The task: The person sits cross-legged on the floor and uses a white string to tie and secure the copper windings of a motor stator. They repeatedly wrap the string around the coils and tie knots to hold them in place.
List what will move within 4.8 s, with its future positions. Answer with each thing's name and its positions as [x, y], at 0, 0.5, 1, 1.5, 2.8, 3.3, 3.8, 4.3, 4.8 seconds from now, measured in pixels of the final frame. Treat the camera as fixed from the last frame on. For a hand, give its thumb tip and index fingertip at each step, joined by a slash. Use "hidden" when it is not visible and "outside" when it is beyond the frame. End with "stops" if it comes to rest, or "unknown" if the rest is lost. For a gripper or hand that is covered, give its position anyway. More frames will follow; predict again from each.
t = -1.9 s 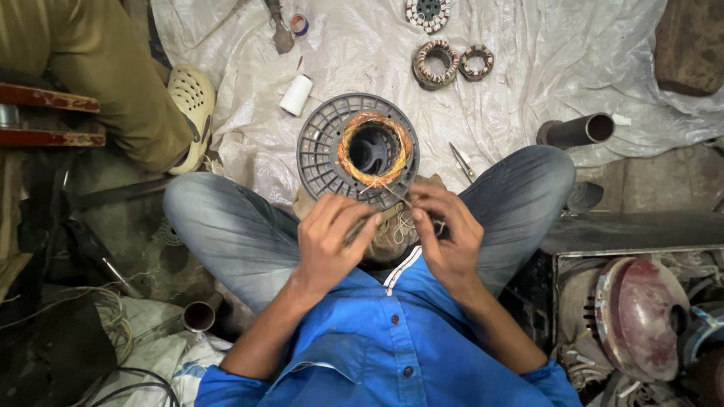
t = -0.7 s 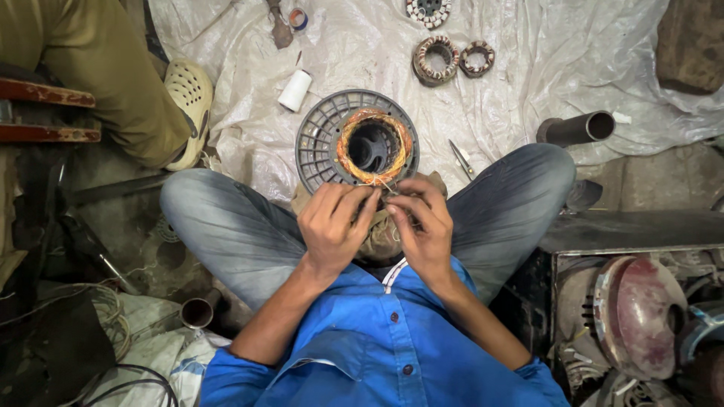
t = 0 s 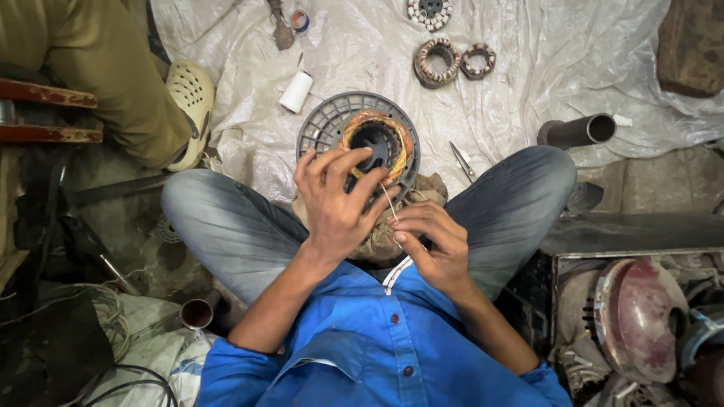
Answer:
copper-wound motor stator: [376, 147] [375, 147] [371, 148] [373, 150] [371, 152] [372, 164] [376, 172] stops
white string: [389, 209] [391, 221] [391, 221] [399, 216] [389, 222] [387, 223] stops
left hand: [394, 192]/[382, 172] [380, 191]/[368, 178] [382, 190]/[372, 177] [382, 205]/[370, 188] [377, 206]/[361, 165] [372, 209]/[360, 190] [374, 215]/[366, 204] stops
right hand: [392, 232]/[396, 224] [423, 198]/[419, 194] [417, 209]/[418, 204] [447, 200]/[448, 195] [430, 184]/[431, 179] [409, 193]/[414, 190] [401, 203]/[406, 199] stops

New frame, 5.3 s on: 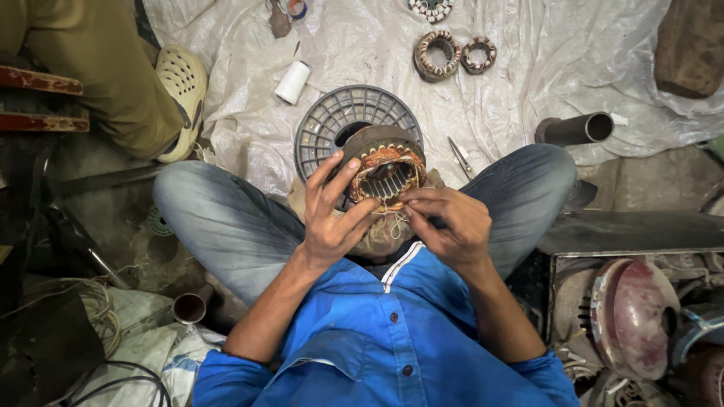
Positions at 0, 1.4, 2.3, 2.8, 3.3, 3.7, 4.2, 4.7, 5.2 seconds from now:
copper-wound motor stator: [385, 167] [383, 145] [381, 141] stops
left hand: [377, 208]/[373, 200] [389, 204]/[391, 190] [379, 186]/[382, 176] [377, 191]/[378, 183] [375, 189]/[381, 179] [372, 195]/[383, 185] [378, 186]/[392, 160] stops
right hand: [407, 205]/[416, 204] [395, 171]/[395, 159] [393, 177]/[394, 167] [395, 200]/[408, 169] [405, 181]/[410, 176] [403, 178]/[410, 170] [398, 193]/[402, 184] [399, 205]/[409, 199] [397, 219]/[399, 216]

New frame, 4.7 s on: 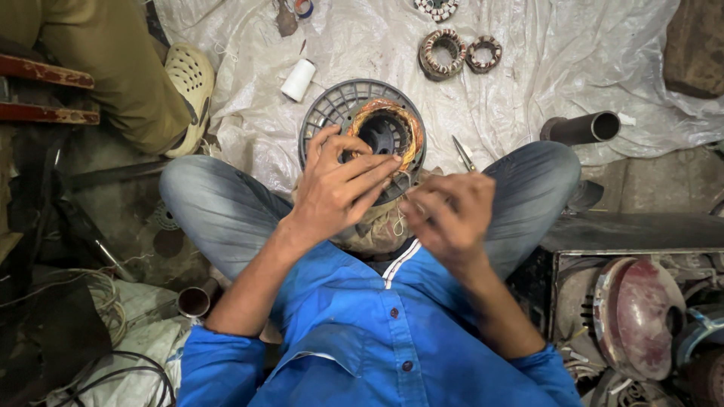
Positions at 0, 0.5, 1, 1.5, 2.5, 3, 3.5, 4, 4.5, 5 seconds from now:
white string: [400, 210] [397, 210] [472, 228] [427, 234] [396, 198] [422, 214] [433, 208] [431, 216] [379, 176] [380, 173]
left hand: [383, 184]/[395, 159] [383, 179]/[391, 157] [386, 180]/[393, 159] [387, 181]/[393, 162] [383, 179]/[389, 158] [386, 182]/[395, 157] [379, 180]/[379, 161] [371, 181]/[367, 163] stops
right hand: [400, 198]/[410, 192] [398, 213]/[400, 210] [559, 301]/[570, 297] [434, 213]/[455, 187] [392, 207]/[399, 203] [447, 235]/[455, 232] [461, 218]/[460, 220] [461, 185]/[467, 180] [386, 180]/[389, 171] [387, 180]/[391, 171]

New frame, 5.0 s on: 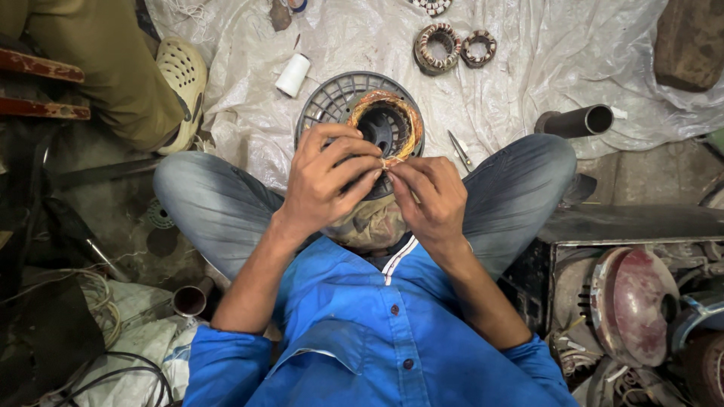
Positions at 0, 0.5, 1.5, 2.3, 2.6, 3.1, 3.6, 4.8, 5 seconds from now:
white string: [385, 167] [383, 167] [383, 171] [387, 172] [393, 176] [397, 177] [402, 158] [491, 208] [486, 206]
right hand: [391, 174]/[396, 165] [388, 177]/[395, 166] [398, 164]/[403, 158] [397, 158]/[403, 152] [397, 154]/[405, 149] [404, 154]/[406, 146] [399, 177]/[405, 170] [483, 242]/[503, 228] [478, 233]/[502, 215]

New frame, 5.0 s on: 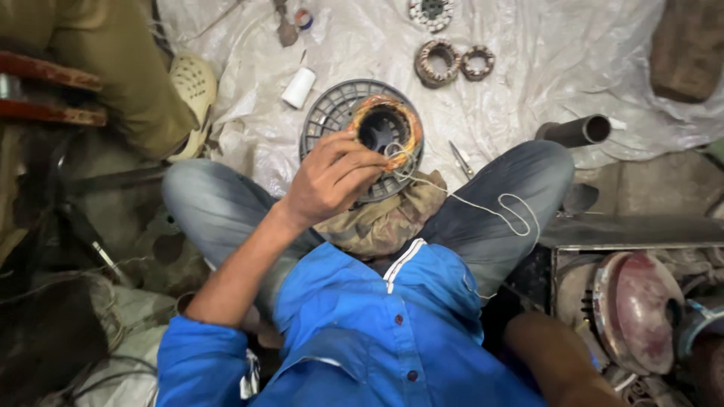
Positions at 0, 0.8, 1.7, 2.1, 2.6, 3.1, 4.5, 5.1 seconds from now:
white string: [486, 209] [455, 225] [478, 226] [474, 229] [471, 228] [469, 228] [469, 229] [427, 242]
left hand: [379, 175]/[381, 165] [377, 175]/[378, 167] [372, 169]/[368, 150] [372, 176]/[376, 154] [372, 175]/[372, 161] [371, 173]/[372, 159] [370, 183]/[379, 164] [387, 184]/[377, 166]
right hand: [479, 237]/[502, 218] [417, 256]/[416, 248] [376, 193]/[382, 185] [368, 211]/[364, 205] [374, 225]/[376, 228] [363, 234]/[365, 232] [385, 225]/[378, 233] [393, 130]/[390, 143]

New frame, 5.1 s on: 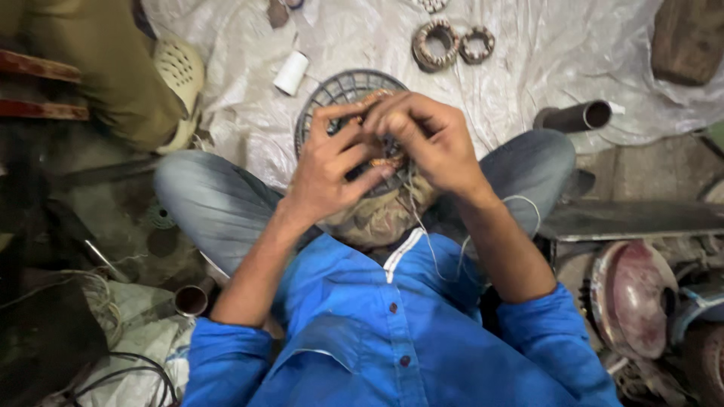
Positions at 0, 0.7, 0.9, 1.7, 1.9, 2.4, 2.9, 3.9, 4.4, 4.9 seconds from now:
copper-wound motor stator: [382, 130] [379, 125] [379, 125] [379, 125] [379, 125] [377, 126] [380, 152] [389, 163] stops
white string: [430, 237] [434, 229] [424, 243] [430, 250] [390, 218] [501, 215] stops
left hand: [386, 175]/[376, 156] [387, 221]/[390, 208] [388, 239]/[390, 225] [397, 213]/[394, 205] [385, 197]/[382, 192] [385, 183]/[366, 145] [367, 201]/[374, 186] [375, 210]/[384, 201] stops
right hand: [393, 119]/[390, 133] [440, 205]/[453, 199] [429, 230]/[442, 218] [415, 214]/[416, 202] [423, 208]/[426, 198] [418, 146]/[421, 144] [405, 183]/[413, 180] [409, 197]/[423, 192] stops

